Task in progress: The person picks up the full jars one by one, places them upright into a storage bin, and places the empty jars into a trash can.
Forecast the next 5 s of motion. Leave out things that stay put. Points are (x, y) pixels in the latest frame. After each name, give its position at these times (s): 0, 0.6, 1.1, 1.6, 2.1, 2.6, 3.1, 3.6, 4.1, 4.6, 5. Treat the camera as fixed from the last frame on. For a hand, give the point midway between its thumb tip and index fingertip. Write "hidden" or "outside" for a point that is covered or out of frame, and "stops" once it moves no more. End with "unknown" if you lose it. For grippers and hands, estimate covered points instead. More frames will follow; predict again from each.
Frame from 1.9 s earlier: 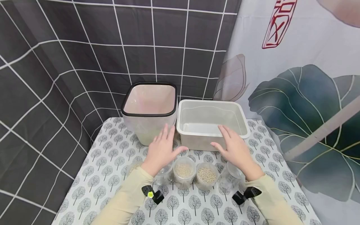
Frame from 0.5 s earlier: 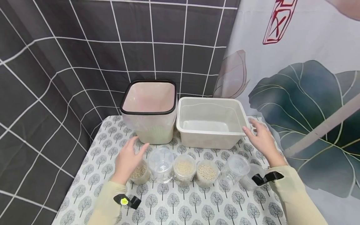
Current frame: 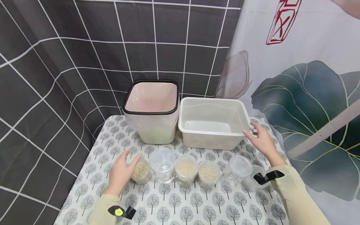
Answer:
short clear jar of beans: (141, 172) (141, 172) (140, 171) (140, 170) (137, 167) (132, 161) (130, 156) (134, 149) (142, 142) (153, 138) (164, 136)
left hand: (135, 153) (136, 166) (140, 170) (141, 170) (138, 166) (133, 160) (130, 154) (135, 147) (144, 141) (155, 138) (165, 136)

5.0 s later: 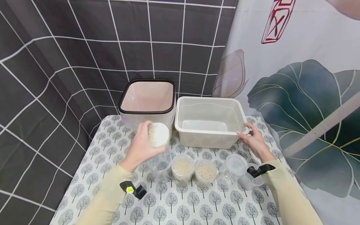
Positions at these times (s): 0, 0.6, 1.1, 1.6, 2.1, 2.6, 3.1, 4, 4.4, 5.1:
short clear jar of beans: (158, 136) (170, 131) (178, 128) (184, 125) (192, 118) (198, 113) (196, 114) (198, 119) (197, 121) (197, 126)
left hand: (161, 136) (173, 130) (181, 127) (187, 123) (195, 115) (200, 109) (198, 109) (199, 116) (196, 117) (194, 121)

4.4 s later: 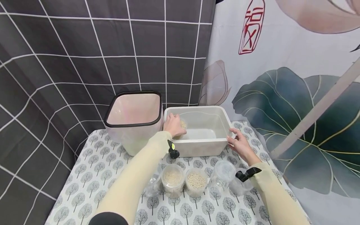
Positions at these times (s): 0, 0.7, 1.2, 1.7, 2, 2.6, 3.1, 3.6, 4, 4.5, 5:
short clear jar of beans: (182, 128) (182, 134) (178, 135) stops
left hand: (183, 125) (182, 129) (181, 128) (185, 127) (185, 126) (184, 132) (183, 142) (181, 152) (181, 161) (183, 171) (181, 179)

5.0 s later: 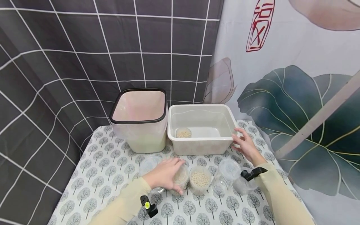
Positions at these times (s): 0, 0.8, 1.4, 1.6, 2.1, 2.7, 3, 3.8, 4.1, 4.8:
tall clear jar of grains: (179, 178) (179, 176) (181, 168) (182, 163) (187, 149) (194, 137) (197, 129) (200, 118) (202, 119) (204, 123)
left hand: (186, 177) (187, 176) (188, 165) (189, 162) (194, 148) (202, 132) (206, 126) (208, 112) (208, 113) (210, 119)

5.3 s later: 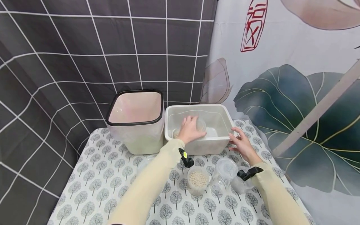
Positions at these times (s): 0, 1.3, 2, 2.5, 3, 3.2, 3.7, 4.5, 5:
left hand: (204, 124) (202, 129) (200, 136) (204, 153) (202, 165) (202, 169) (202, 174) (203, 178) (203, 177)

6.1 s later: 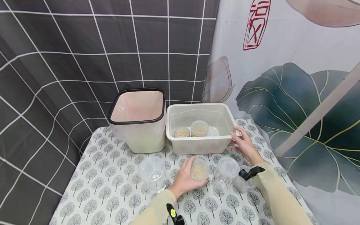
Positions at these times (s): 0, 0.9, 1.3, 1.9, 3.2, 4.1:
clear jar of beans: (200, 171) (202, 157) (206, 150) (211, 140) (216, 126) (217, 121)
left hand: (203, 170) (207, 154) (210, 148) (216, 137) (220, 122) (222, 118)

